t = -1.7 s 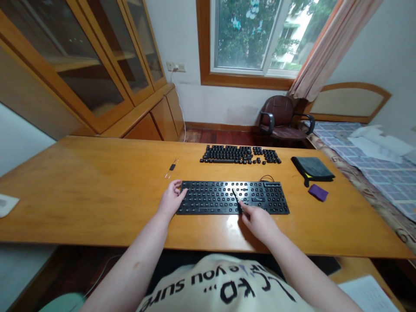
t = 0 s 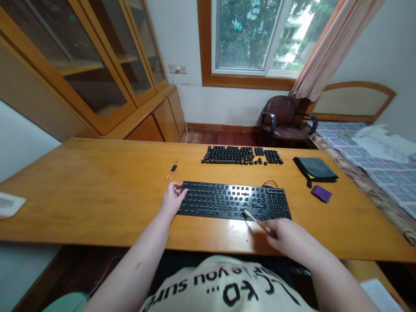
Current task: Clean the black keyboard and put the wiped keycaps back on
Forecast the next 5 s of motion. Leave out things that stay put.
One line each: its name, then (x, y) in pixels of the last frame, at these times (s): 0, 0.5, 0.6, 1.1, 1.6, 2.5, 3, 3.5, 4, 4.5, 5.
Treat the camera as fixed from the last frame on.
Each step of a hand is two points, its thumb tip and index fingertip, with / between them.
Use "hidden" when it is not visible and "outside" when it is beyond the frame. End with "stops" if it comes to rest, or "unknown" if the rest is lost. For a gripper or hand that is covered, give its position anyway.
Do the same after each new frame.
cream toothbrush-style cleaning brush: (256, 221) (259, 209) (268, 202) (270, 211) (274, 209) (279, 196) (271, 192) (252, 189) (217, 184) (198, 180) (207, 187)
right hand: (269, 231)/(258, 223) (272, 213)/(265, 209) (276, 211)/(269, 206) (282, 215)/(275, 214) (283, 213)/(276, 211) (289, 198)/(283, 197) (283, 197)/(276, 193) (263, 191)/(256, 189) (225, 184)/(221, 183) (206, 178)/(202, 178) (215, 187)/(210, 187)

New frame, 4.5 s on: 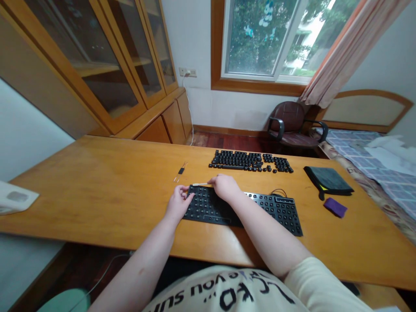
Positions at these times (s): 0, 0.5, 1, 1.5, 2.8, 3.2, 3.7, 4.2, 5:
cream toothbrush-style cleaning brush: (205, 185) (214, 193) (258, 200) (264, 205) (257, 218) (261, 211) (252, 215) (245, 209) (245, 207)
right hand: (214, 183)/(209, 183) (222, 193)/(218, 192) (269, 202)/(264, 201) (273, 210)/(266, 204) (266, 230)/(257, 216) (271, 228)/(263, 215) (260, 228)/(253, 217) (254, 222)/(247, 209) (256, 212)/(245, 206)

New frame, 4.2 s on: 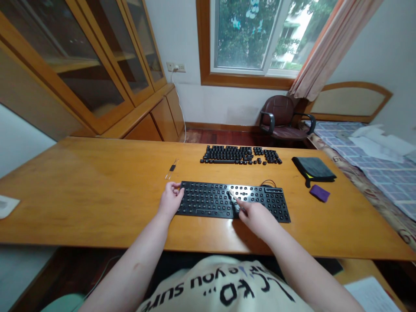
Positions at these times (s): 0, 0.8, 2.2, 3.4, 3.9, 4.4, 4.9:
cream toothbrush-style cleaning brush: (236, 200) (236, 198) (185, 189) (233, 188) (286, 198) (285, 198) (288, 205)
left hand: (183, 189)/(178, 186) (183, 189)/(177, 187) (173, 186)/(177, 187) (184, 189)/(178, 186) stops
right hand: (244, 211)/(237, 200) (245, 203)/(236, 198) (192, 190)/(187, 188) (238, 188)/(233, 190) (296, 200)/(291, 201) (297, 200)/(290, 200) (303, 207)/(296, 207)

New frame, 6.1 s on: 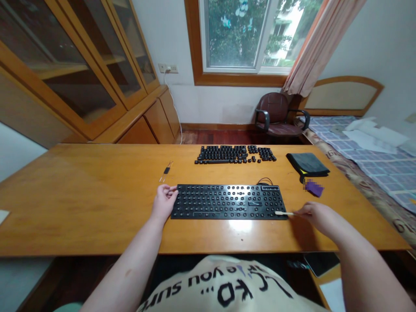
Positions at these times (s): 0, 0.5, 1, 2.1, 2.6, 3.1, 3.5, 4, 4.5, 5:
cream toothbrush-style cleaning brush: (290, 213) (309, 215) (272, 214) (279, 208) (237, 211) (199, 209) (199, 212) (224, 208) (234, 209) (235, 202)
right hand: (303, 214)/(299, 216) (318, 213)/(311, 215) (281, 212)/(273, 216) (288, 208)/(281, 210) (244, 211)/(239, 214) (209, 211)/(202, 212) (209, 213)/(203, 215) (235, 205)/(226, 208) (241, 207)/(235, 209) (245, 202)/(239, 203)

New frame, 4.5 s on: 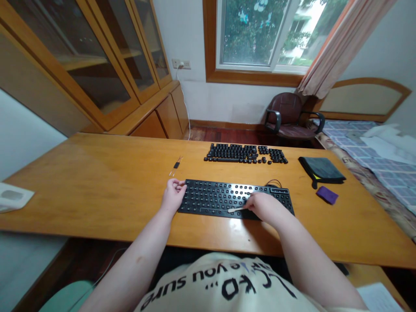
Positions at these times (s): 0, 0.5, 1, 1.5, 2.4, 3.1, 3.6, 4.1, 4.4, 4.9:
cream toothbrush-style cleaning brush: (241, 208) (244, 201) (243, 196) (244, 198) (240, 203) (247, 207) (241, 199) (240, 192) (230, 193) (211, 195)
right hand: (249, 207)/(242, 209) (254, 202)/(247, 203) (250, 200)/(243, 196) (248, 207)/(242, 199) (243, 213)/(240, 202) (252, 219)/(244, 207) (252, 216)/(242, 204) (248, 196)/(245, 195) (241, 194)/(238, 194) (218, 196)/(217, 198)

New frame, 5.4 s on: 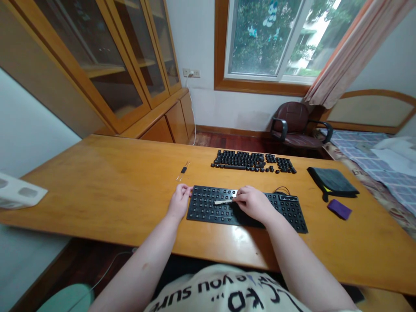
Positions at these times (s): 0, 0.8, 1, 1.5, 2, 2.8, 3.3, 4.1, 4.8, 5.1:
cream toothbrush-style cleaning brush: (228, 201) (225, 204) (303, 188) (366, 215) (363, 216) (370, 218) (370, 218) (370, 218) (370, 218) hidden
black keycap: hidden hidden (213, 165) (213, 165) (213, 165) (213, 165) (211, 165) (218, 169) (234, 175) (240, 184)
left hand: (190, 189)/(189, 189) (191, 189)/(190, 189) (194, 191)/(191, 188) (194, 192)/(191, 188) (195, 192)/(193, 185) (199, 174)/(200, 172) (211, 167)/(212, 163) (218, 172)/(217, 168) (234, 180)/(233, 174) (240, 187)/(241, 182)
right hand: (235, 200)/(232, 202) (235, 212)/(228, 208) (303, 202)/(299, 196) (360, 224)/(360, 224) (360, 222)/(366, 224) (339, 215)/(337, 211) (334, 214)/(332, 211) (331, 210)/(335, 205) (338, 211)/(335, 208) (344, 213)/(342, 217)

